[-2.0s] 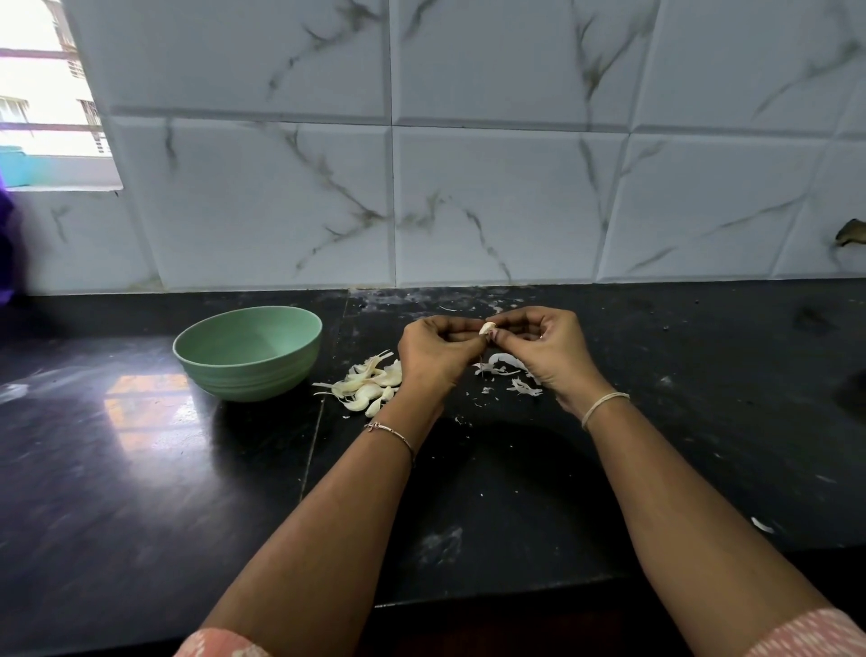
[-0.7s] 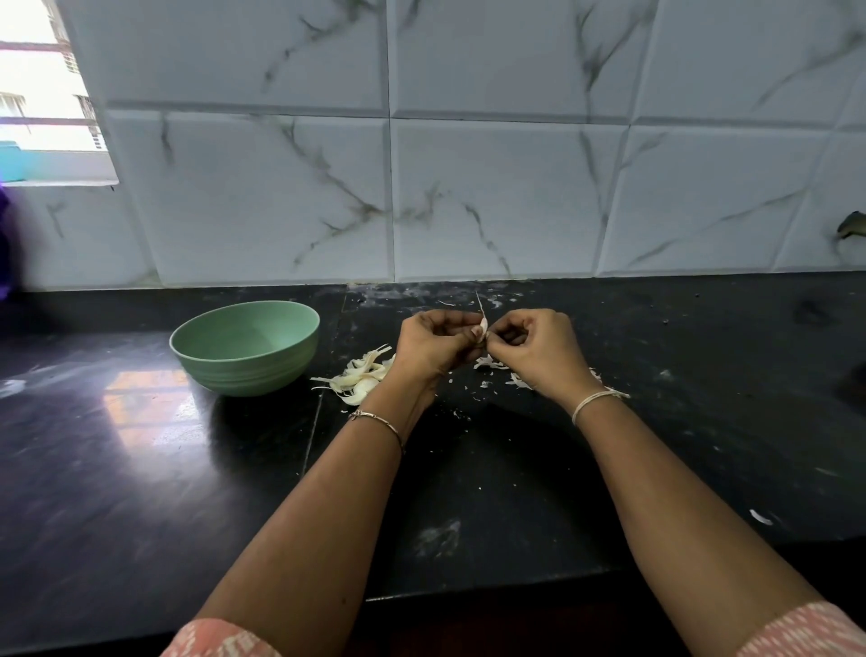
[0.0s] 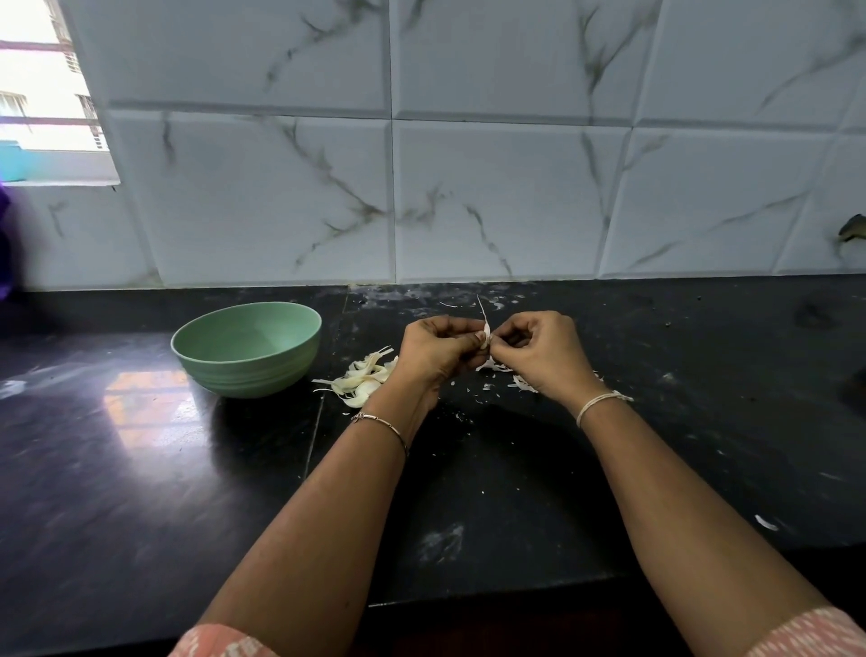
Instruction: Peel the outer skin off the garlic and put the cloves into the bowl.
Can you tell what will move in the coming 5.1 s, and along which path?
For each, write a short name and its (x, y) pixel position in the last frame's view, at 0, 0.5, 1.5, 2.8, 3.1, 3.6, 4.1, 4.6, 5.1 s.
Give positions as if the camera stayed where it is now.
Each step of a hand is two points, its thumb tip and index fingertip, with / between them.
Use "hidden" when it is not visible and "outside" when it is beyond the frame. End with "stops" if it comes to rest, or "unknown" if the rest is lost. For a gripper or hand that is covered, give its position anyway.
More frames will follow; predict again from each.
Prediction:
right hand: (492, 342)/(488, 346) (491, 341)/(488, 342) (490, 343)/(487, 343) (514, 332)/(511, 334) (488, 344)/(492, 340) stops

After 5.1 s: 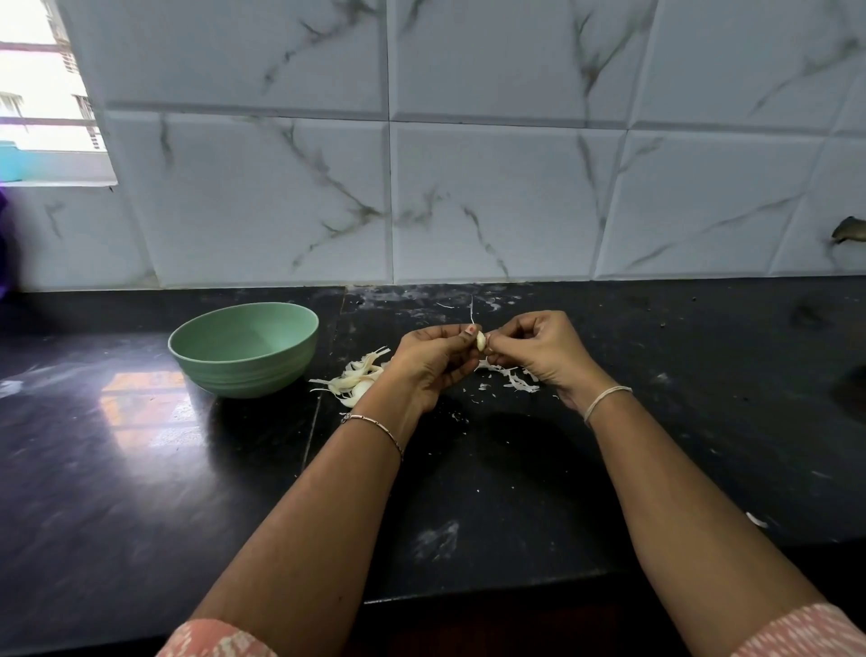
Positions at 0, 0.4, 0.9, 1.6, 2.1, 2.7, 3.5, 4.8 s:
small garlic clove: (480, 340) (480, 329) (488, 325) (485, 319) (482, 327) (487, 325) (490, 320) (494, 312)
left hand: (480, 331)/(479, 333) (489, 341)/(488, 322) (494, 336)/(487, 325) (486, 325)/(486, 310) (485, 329)/(489, 324) (484, 327)/(492, 323) (478, 326)/(479, 328) (472, 327)/(477, 337)
right hand: (481, 344)/(487, 343) (489, 326)/(491, 327) (498, 325)/(499, 321) (496, 317)/(487, 322) (514, 324)/(512, 325) (499, 318)/(495, 318) (492, 330)/(495, 313) (498, 315)/(496, 312)

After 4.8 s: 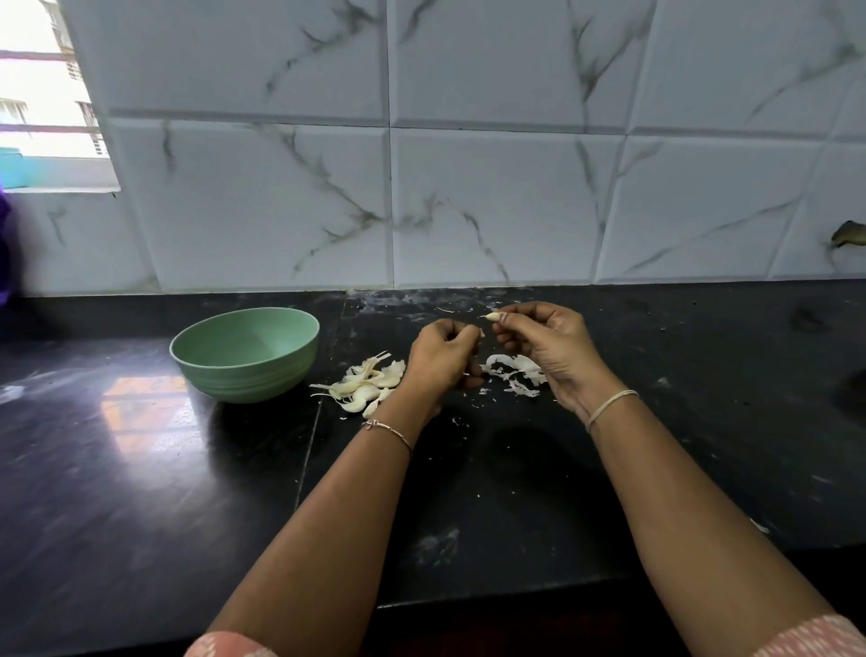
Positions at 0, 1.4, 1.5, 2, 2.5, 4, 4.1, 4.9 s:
small garlic clove: (494, 317) (491, 332) (492, 330) (496, 322) (503, 319) (496, 335) stops
left hand: (472, 331)/(477, 341) (483, 326)/(478, 330) (482, 324)/(479, 329) (486, 322)/(481, 342) (499, 326)/(496, 316) (496, 345)/(492, 327) (497, 346)/(492, 326) (490, 334)/(495, 322)
right hand: (498, 320)/(496, 316) (494, 337)/(494, 332) (493, 334)/(494, 330) (499, 320)/(495, 321) (504, 319)/(498, 319) (503, 340)/(500, 338) (504, 341)/(499, 338) (493, 339)/(500, 336)

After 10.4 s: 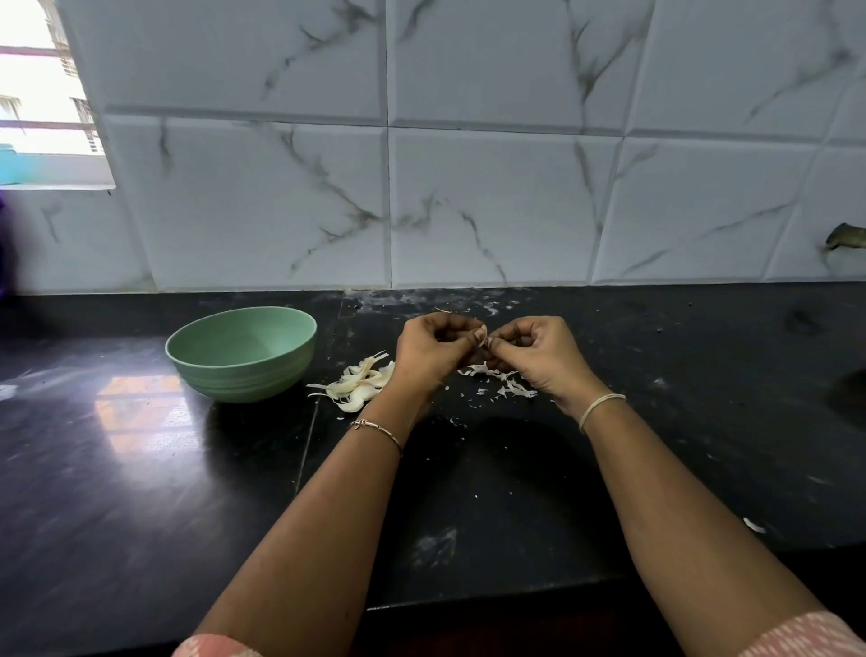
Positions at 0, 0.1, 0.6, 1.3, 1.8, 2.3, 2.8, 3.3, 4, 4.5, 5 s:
small garlic clove: (482, 333) (482, 333) (484, 337) (480, 340) (479, 337) (303, 276) hidden hidden hidden hidden hidden
curved garlic clove: hidden hidden hidden hidden hidden hidden (367, 380) (366, 350) (452, 340) (440, 346) (442, 397)
left hand: (483, 338)/(482, 331) (484, 338)/(483, 332) (479, 331)/(478, 330) (475, 333)/(479, 334) (478, 329)/(476, 336) (328, 268)/(319, 275) (300, 307)/(283, 311) (356, 304)/(353, 307) (404, 350)/(409, 342) (395, 319)/(401, 334) (401, 357)/(413, 336)
right hand: (485, 341)/(488, 344) (485, 342)/(488, 344) (476, 351)/(486, 330) (475, 350)/(484, 334) (478, 345)/(485, 337) (465, 323)/(465, 354) (365, 384)/(373, 380) (359, 361)/(362, 361) (459, 342)/(459, 337) (442, 354)/(451, 352) (440, 401)/(449, 399)

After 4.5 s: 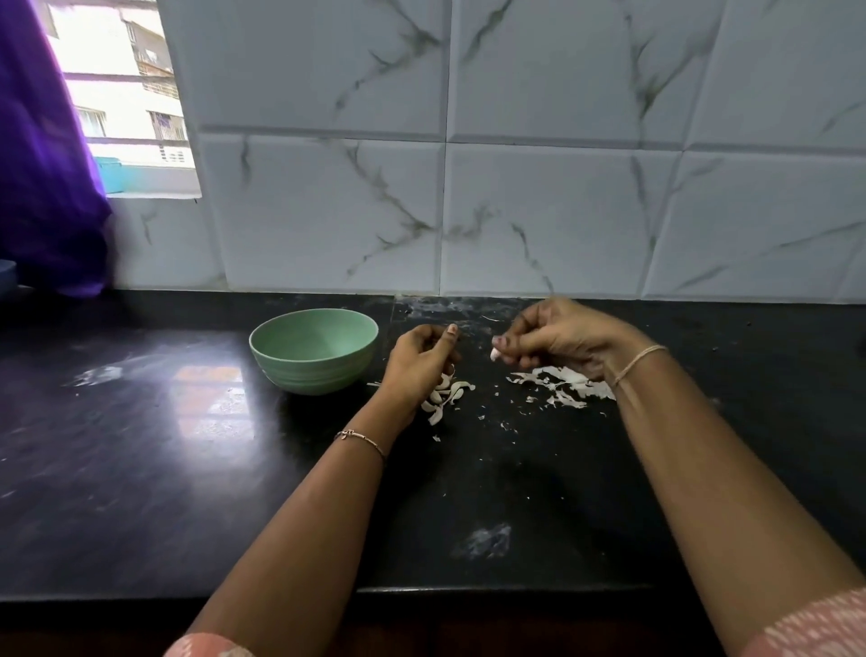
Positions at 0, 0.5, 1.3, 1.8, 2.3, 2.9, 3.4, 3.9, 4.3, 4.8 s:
curved garlic clove: (495, 354) (493, 402) (538, 340) (531, 347) (535, 347) (531, 348) (538, 350) (539, 350) (536, 337) (532, 339)
left hand: (451, 326)/(454, 340) (454, 362)/(468, 343) (528, 346)/(522, 343) (536, 358)/(532, 344) (539, 358)/(531, 346) (528, 352)/(535, 345) (537, 350)/(536, 351) (538, 351)/(541, 341) (535, 339)/(533, 328) (527, 342)/(523, 335)
right hand: (497, 361)/(506, 359) (491, 406)/(500, 404) (535, 331)/(538, 343) (533, 340)/(532, 350) (538, 343)/(535, 349) (569, 368)/(562, 363) (538, 350)/(541, 348) (539, 348)/(545, 346) (556, 352)/(558, 357) (556, 344)/(557, 341)

